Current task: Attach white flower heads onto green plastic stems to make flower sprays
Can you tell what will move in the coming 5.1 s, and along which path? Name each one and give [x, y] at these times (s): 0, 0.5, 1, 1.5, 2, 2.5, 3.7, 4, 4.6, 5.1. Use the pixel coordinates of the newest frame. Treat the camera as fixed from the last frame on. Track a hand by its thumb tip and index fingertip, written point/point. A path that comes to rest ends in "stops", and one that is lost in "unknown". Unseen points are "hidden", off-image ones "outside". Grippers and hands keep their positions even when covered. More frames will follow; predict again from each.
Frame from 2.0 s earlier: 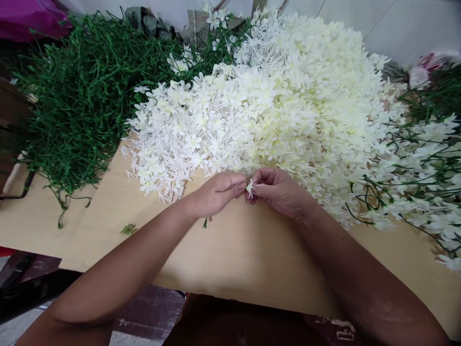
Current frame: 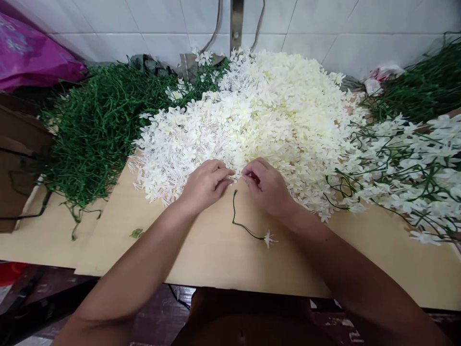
green plastic stem: [240, 225] [240, 225] [240, 225] [240, 225] [240, 225] [240, 225] [212, 228] [210, 220] [213, 213] [213, 213]
white flower head: [268, 239] [268, 239] [268, 239] [268, 239] [268, 239] [268, 239] [216, 240] [207, 238] [212, 233] [214, 233]
white flower head: hidden hidden [221, 167] [234, 172] [235, 175] [232, 174] [241, 182] [242, 179] stops
left hand: [229, 178]/[234, 174] [226, 175]/[231, 173] [224, 161]/[219, 160] [238, 171]/[235, 167] [242, 174]/[235, 169] [238, 174]/[232, 167] [229, 191]/[230, 194] [235, 186]/[234, 186] [240, 183]/[235, 184] [244, 182]/[234, 185]
right hand: [246, 174]/[243, 180] [249, 172]/[253, 173] [240, 175]/[246, 175] [240, 174]/[243, 178] [240, 176]/[239, 181] [237, 178]/[235, 184] [240, 182]/[244, 178] [243, 178]/[245, 178] [243, 178]/[247, 176] [238, 181]/[246, 178]

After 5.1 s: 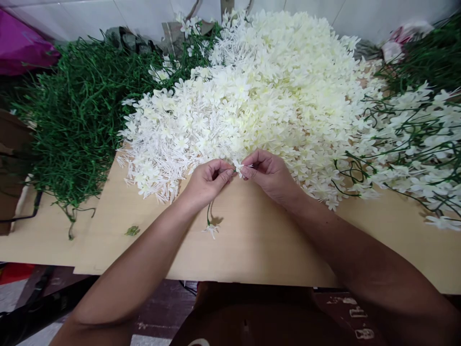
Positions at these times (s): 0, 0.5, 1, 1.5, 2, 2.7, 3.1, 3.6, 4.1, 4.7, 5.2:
green plastic stem: [210, 209] [207, 211] [203, 216] [206, 213] [205, 211] [215, 206] [217, 206] [220, 209] [226, 201] [214, 201] [213, 203]
white flower head: [212, 229] [210, 229] [206, 233] [211, 230] [211, 229] [227, 223] [227, 223] [228, 222] [242, 223] [223, 228] [220, 229]
white flower head: [238, 167] [238, 171] [235, 177] [234, 171] [236, 169] [235, 170] [237, 170] [243, 166] [244, 164] [239, 168] [240, 171]
left hand: [243, 172]/[232, 176] [236, 172]/[233, 176] [231, 177]/[228, 182] [232, 173]/[229, 179] [232, 172]/[228, 184] [239, 170]/[225, 184] [238, 166]/[236, 181] [238, 170]/[236, 183] [244, 167]/[230, 181] [240, 167]/[232, 180] [237, 169]/[230, 182]
right hand: [236, 171]/[245, 168] [233, 175]/[243, 171] [229, 179]/[241, 178] [228, 176]/[240, 175] [229, 180]/[238, 169] [228, 173]/[240, 176] [234, 163]/[239, 171] [236, 164]/[246, 171] [228, 168]/[242, 173] [243, 166]/[240, 168] [241, 174]/[240, 173]

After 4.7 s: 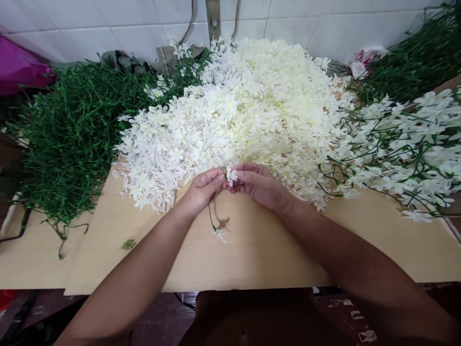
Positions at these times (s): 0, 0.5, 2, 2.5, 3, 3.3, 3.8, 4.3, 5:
white flower head: [231, 176] [232, 179] hidden hidden outside outside hidden hidden hidden
left hand: [232, 175]/[226, 188] [230, 177]/[225, 190] [234, 177]/[230, 192] [237, 180]/[229, 195] [238, 180]/[231, 196] [237, 181]/[231, 196] [236, 179]/[232, 194] [236, 179]/[232, 194] [236, 176]/[234, 170]

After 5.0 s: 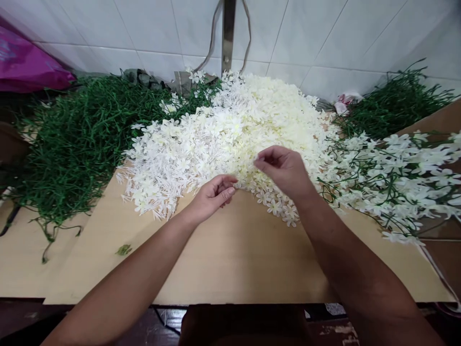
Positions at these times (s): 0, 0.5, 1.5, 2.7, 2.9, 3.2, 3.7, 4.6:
white flower head: [237, 185] [231, 185] [233, 182] [228, 183] [228, 183] [227, 182] [228, 184] [229, 188]
left hand: [239, 188]/[236, 183] [238, 183]/[227, 185] [234, 179]/[224, 183] [228, 184]/[223, 186] [228, 184]/[223, 185] [227, 183]/[221, 183] [228, 184]/[223, 185] [233, 189]/[226, 190]
right hand: [254, 162]/[257, 159] [231, 165]/[230, 169] [237, 180]/[239, 180] [234, 184]/[233, 190] stops

